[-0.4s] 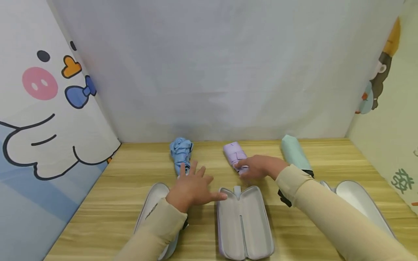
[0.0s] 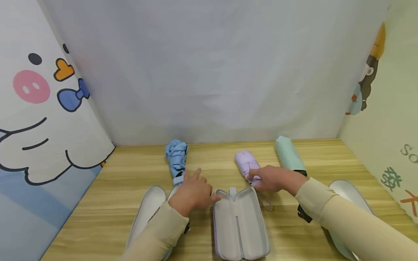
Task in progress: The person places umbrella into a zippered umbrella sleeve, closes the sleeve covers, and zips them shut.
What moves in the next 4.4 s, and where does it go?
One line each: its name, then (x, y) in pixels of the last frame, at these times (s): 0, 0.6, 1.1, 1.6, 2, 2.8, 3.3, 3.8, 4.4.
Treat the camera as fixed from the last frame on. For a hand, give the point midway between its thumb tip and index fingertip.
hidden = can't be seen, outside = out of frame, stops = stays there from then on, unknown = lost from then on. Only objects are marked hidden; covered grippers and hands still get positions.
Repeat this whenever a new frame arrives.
purple folded umbrella: (249, 168) (267, 189) (268, 191) (269, 196) (269, 196) (250, 166) (250, 208) (257, 213) hidden
purple zippered umbrella case: (240, 223) (240, 223) (240, 223) (239, 226) (241, 228) (254, 220) (252, 223) (254, 223) (254, 219)
left hand: (212, 192) (205, 198) (214, 188) (207, 200) (208, 202) (219, 202) (219, 201) (220, 200) (229, 190)
right hand: (247, 182) (263, 199) (257, 176) (260, 178) (255, 182) (243, 159) (239, 198) (241, 200) (255, 207)

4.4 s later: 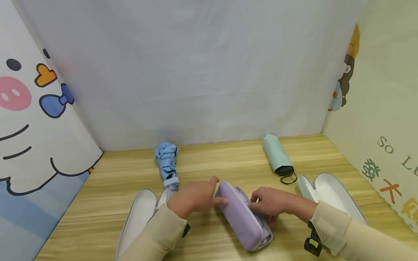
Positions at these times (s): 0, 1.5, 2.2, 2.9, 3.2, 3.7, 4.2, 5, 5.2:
purple zippered umbrella case: (244, 216) (237, 195) (230, 179) (223, 164) (224, 164) (223, 164) (221, 165) (218, 170) (218, 171)
left hand: (219, 188) (218, 175) (224, 173) (216, 162) (217, 162) (214, 161) (211, 160) (209, 166) (210, 167)
right hand: (245, 204) (242, 183) (239, 182) (229, 195) (229, 193) (229, 194) (231, 196) (244, 193) (244, 192)

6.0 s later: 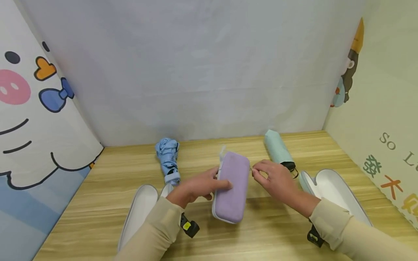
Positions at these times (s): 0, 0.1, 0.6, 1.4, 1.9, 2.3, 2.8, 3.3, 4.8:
purple zippered umbrella case: (232, 187) (232, 189) (231, 200) (234, 222) (240, 217) (238, 196) (236, 180) (234, 162) (234, 161)
left hand: (227, 174) (228, 176) (230, 186) (235, 208) (236, 202) (231, 184) (222, 179) (213, 173) (170, 165)
right hand: (247, 171) (249, 169) (247, 169) (243, 185) (241, 175) (243, 194) (237, 179) (236, 161) (184, 171)

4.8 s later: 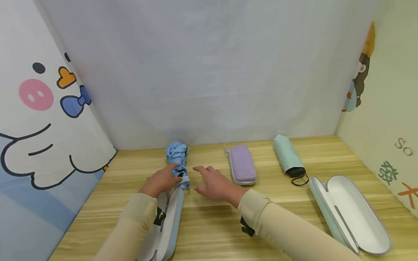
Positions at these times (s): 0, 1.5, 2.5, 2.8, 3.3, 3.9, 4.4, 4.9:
blue folded umbrella: (178, 164) (185, 166) (189, 160) (204, 165) (217, 187) (220, 200) (224, 208) (224, 208)
blue zippered umbrella case: (161, 225) (161, 225) (186, 224) (205, 212) (215, 209) (216, 209) (220, 212) (225, 217)
left hand: (179, 169) (188, 172) (189, 164) (202, 170) (213, 191) (216, 209) (207, 182) (204, 180)
right hand: (193, 174) (196, 209) (201, 213) (217, 203) (227, 200) (228, 201) (231, 206) (232, 207)

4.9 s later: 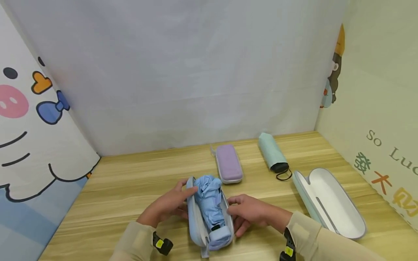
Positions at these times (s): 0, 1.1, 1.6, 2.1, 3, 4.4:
blue folded umbrella: (213, 209) (214, 213) (217, 214) (220, 214) hidden hidden
left hand: (192, 180) (194, 182) (194, 180) (198, 185) (205, 190) (202, 188)
right hand: (220, 205) (204, 191) (210, 182) (216, 186) (218, 188) (216, 192)

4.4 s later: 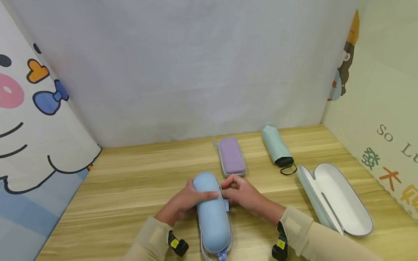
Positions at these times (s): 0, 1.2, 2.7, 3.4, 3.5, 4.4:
blue zippered umbrella case: (213, 214) (201, 193) (210, 201) (212, 202) (211, 203) (214, 198)
left hand: (204, 183) (187, 171) (206, 175) (212, 177) stops
right hand: (219, 187) (223, 203) (218, 191) (219, 184) (218, 183) (217, 179)

